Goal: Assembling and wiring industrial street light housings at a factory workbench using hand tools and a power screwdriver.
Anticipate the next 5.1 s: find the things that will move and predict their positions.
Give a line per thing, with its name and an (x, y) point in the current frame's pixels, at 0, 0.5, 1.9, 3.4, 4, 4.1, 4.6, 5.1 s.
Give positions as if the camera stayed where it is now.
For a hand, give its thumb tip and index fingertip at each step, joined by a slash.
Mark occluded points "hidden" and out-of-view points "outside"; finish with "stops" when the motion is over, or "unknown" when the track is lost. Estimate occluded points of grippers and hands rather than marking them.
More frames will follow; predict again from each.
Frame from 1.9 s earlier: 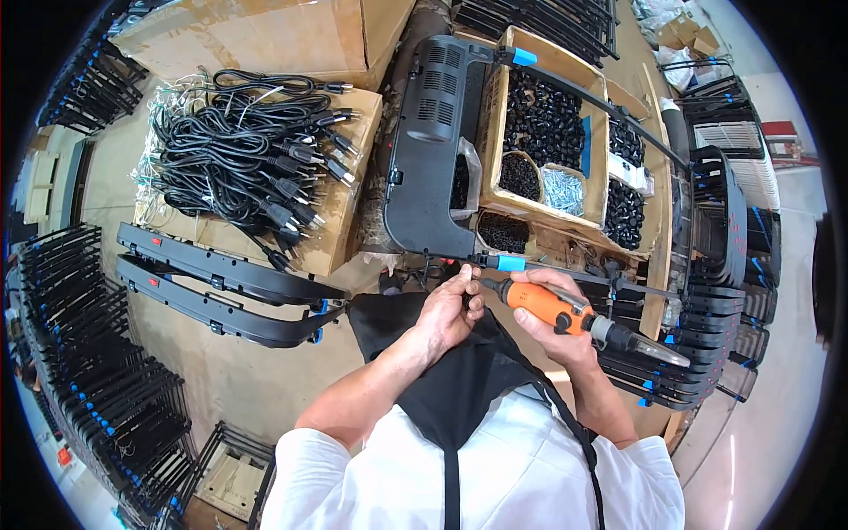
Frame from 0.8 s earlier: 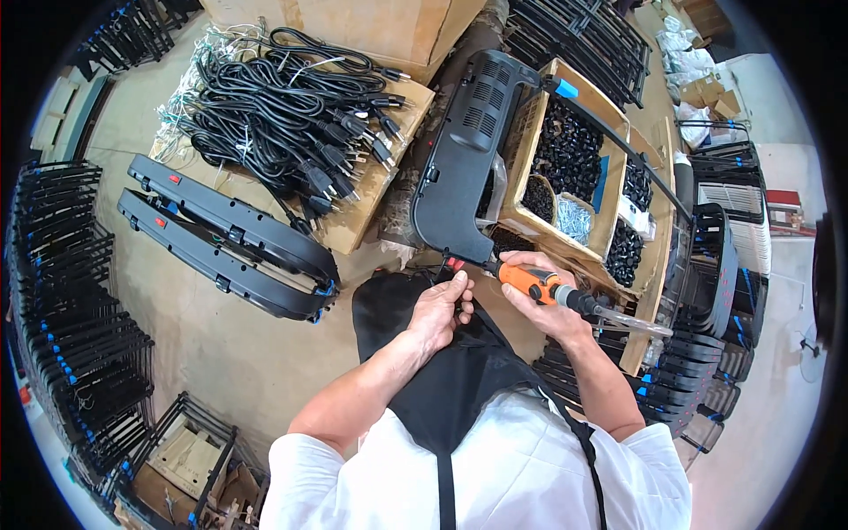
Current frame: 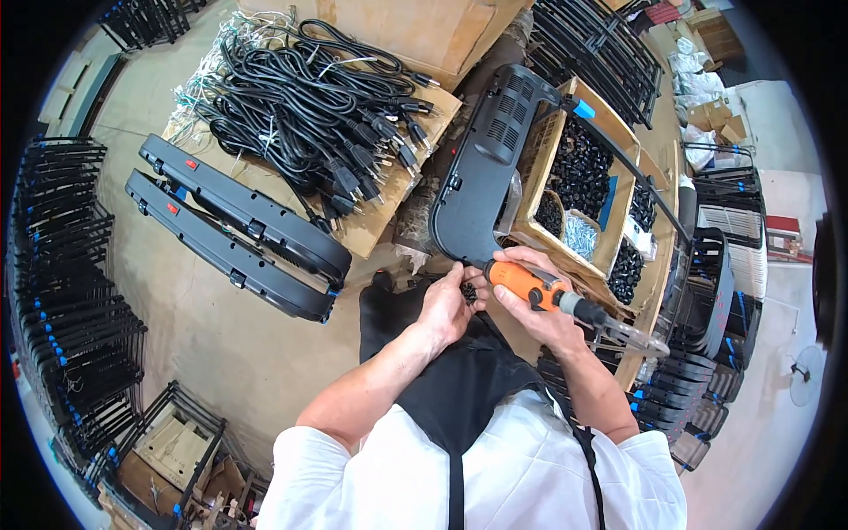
orange pneumatic screwdriver: (527, 286) (519, 283) (578, 217) (498, 214) (531, 195) (572, 181) (653, 134) (624, 94)
left hand: (461, 262)/(477, 271) (464, 280)/(471, 292) (472, 222)/(484, 219) (457, 238)/(472, 247) (460, 227)/(473, 226) (472, 203)/(485, 206) (568, 117)/(577, 124) (553, 101)/(563, 103)
right hand: (501, 291)/(509, 256) (490, 292)/(492, 263) (552, 228)/(560, 187) (472, 224)/(469, 195) (503, 210)/(499, 170) (545, 194)/(547, 151) (634, 131)/(639, 111) (608, 92)/(607, 78)

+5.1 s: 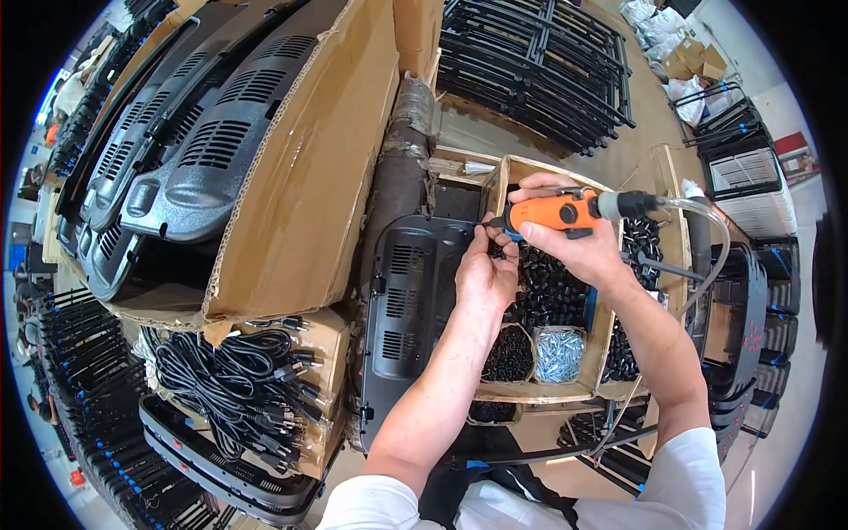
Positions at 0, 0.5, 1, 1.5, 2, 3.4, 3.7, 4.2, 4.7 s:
orange pneumatic screwdriver: (556, 212) (517, 195) (523, 198) (527, 205) (477, 183) (485, 238) (480, 237) (412, 228) (397, 228)
left hand: (475, 225)/(489, 221) (486, 256)/(497, 255) (472, 250)/(487, 249) (443, 225)/(458, 221) (458, 244)/(479, 244) (409, 263)/(425, 266) (401, 254)/(417, 258) (392, 252)/(402, 243) (449, 350)/(464, 346)
right hand: (526, 230)/(526, 187) (494, 224)/(490, 198) (493, 228)/(489, 196) (492, 233)/(486, 183) (449, 212)/(447, 171) (450, 273)/(443, 212) (444, 276)/(433, 217) (388, 264)/(380, 219) (377, 268)/(370, 235)

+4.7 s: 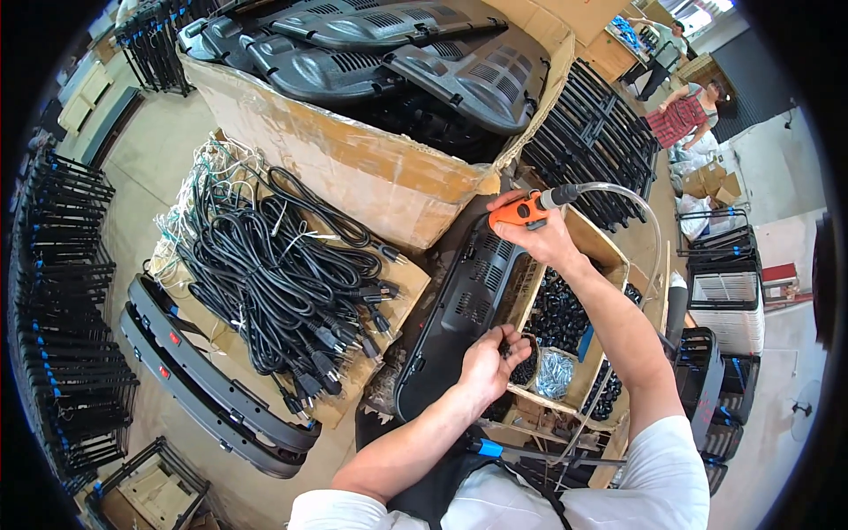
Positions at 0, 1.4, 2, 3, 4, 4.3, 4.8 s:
orange pneumatic screwdriver: (521, 209) (525, 428) (533, 413) stops
black frame with vented plastic cover: (460, 315) (443, 300) (446, 304) (94, 383) (217, 408) stops
left hand: (499, 326)/(511, 327) (511, 434)/(481, 432) (527, 455)/(516, 456) (152, 468)/(153, 441) (220, 360)/(216, 355) (293, 459)/(289, 453) (447, 469)/(442, 462)
right hand: (498, 230)/(499, 206) (528, 430)/(522, 429) (608, 274)/(610, 266) outside (368, 475)/(374, 468) (475, 529)/(474, 529) outside

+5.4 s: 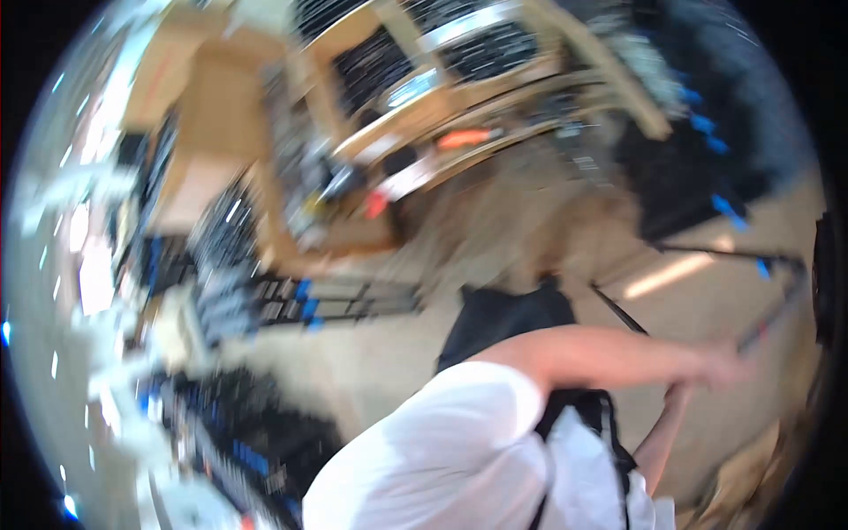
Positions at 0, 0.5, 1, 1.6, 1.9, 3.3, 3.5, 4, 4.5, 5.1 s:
black open frame with blue clips: (742, 285) (695, 282) (499, 94) (388, 85) (419, 100) (437, 71) stops
black pneumatic drill: (526, 111) (526, 111) (526, 111) (526, 111) (526, 111) (642, 58) (640, 56) (637, 61) (655, 66) outside
left hand: (740, 365)/(729, 372) (632, 393)/(617, 388) (333, 202)/(338, 197) (279, 225)/(285, 224) (278, 239)/(270, 239) (647, 11)/(654, 22) (643, 10)/(649, 18) (638, 14)/(645, 23) (647, 16)/(655, 25) outside
right hand: (693, 354)/(684, 348) (589, 328)/(587, 341) (737, 256)/(721, 240) (501, 90)/(498, 94) (489, 141)/(490, 131) (644, 40)/(656, 63) (641, 42)/(655, 64) (636, 46)/(651, 68) (642, 56)/(650, 63) outside

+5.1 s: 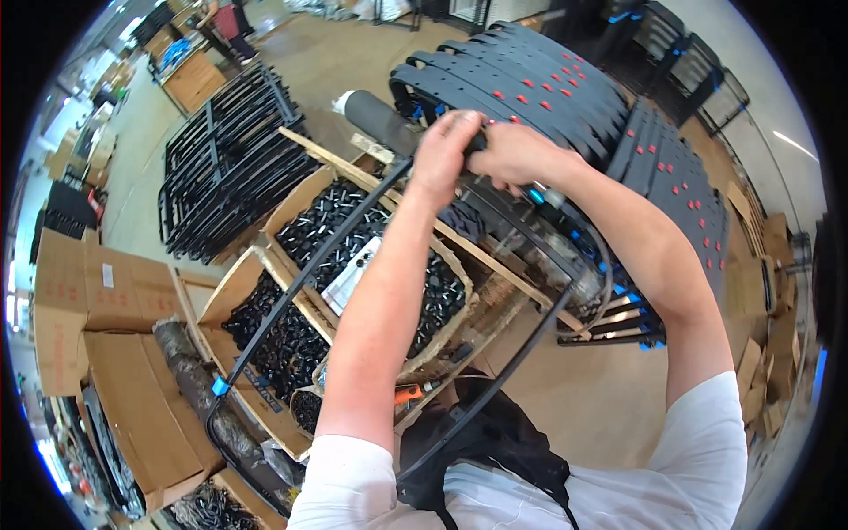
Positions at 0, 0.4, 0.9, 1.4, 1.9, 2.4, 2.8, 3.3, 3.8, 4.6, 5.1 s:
black pneumatic drill: (477, 143) (408, 108) (412, 112) (413, 111) (271, 243) (250, 277) (257, 277) (256, 279) (292, 336) (455, 472) (462, 472)
left hand: (472, 115)/(484, 119) (401, 86)/(411, 87) (407, 93)/(417, 95) (410, 90)/(420, 90) (258, 220)/(268, 216) (239, 253)/(249, 247) (246, 255)/(257, 251) (244, 253)/(259, 249) (280, 303)/(294, 298) (448, 449)/(454, 440) (455, 458)/(460, 448)
right hand: (480, 167)/(500, 178) (418, 123)/(433, 132) (421, 133)/(438, 140) (426, 135)/(434, 137) (289, 254)/(311, 251) (272, 289)/(289, 283) (271, 291)/(295, 279) (281, 287)/(290, 285) (321, 343)/(350, 333) (468, 469)/(493, 454) (470, 470)/(482, 444)

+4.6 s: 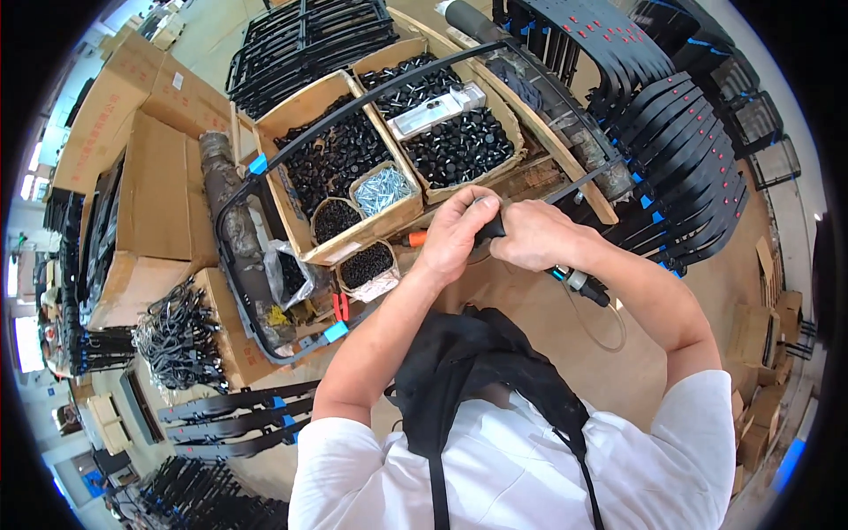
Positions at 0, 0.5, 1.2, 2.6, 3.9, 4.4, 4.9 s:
black pneumatic drill: (494, 227) (495, 243) (506, 236) (303, 225) stops
left hand: (491, 202)/(497, 203) (494, 222)/(499, 220) (509, 214)/(510, 211) (284, 207)/(295, 224) stops
right hand: (502, 248)/(527, 249) (499, 263)/(514, 248) (509, 255)/(518, 244) (313, 236)/(296, 205) (318, 238)/(299, 207) stops

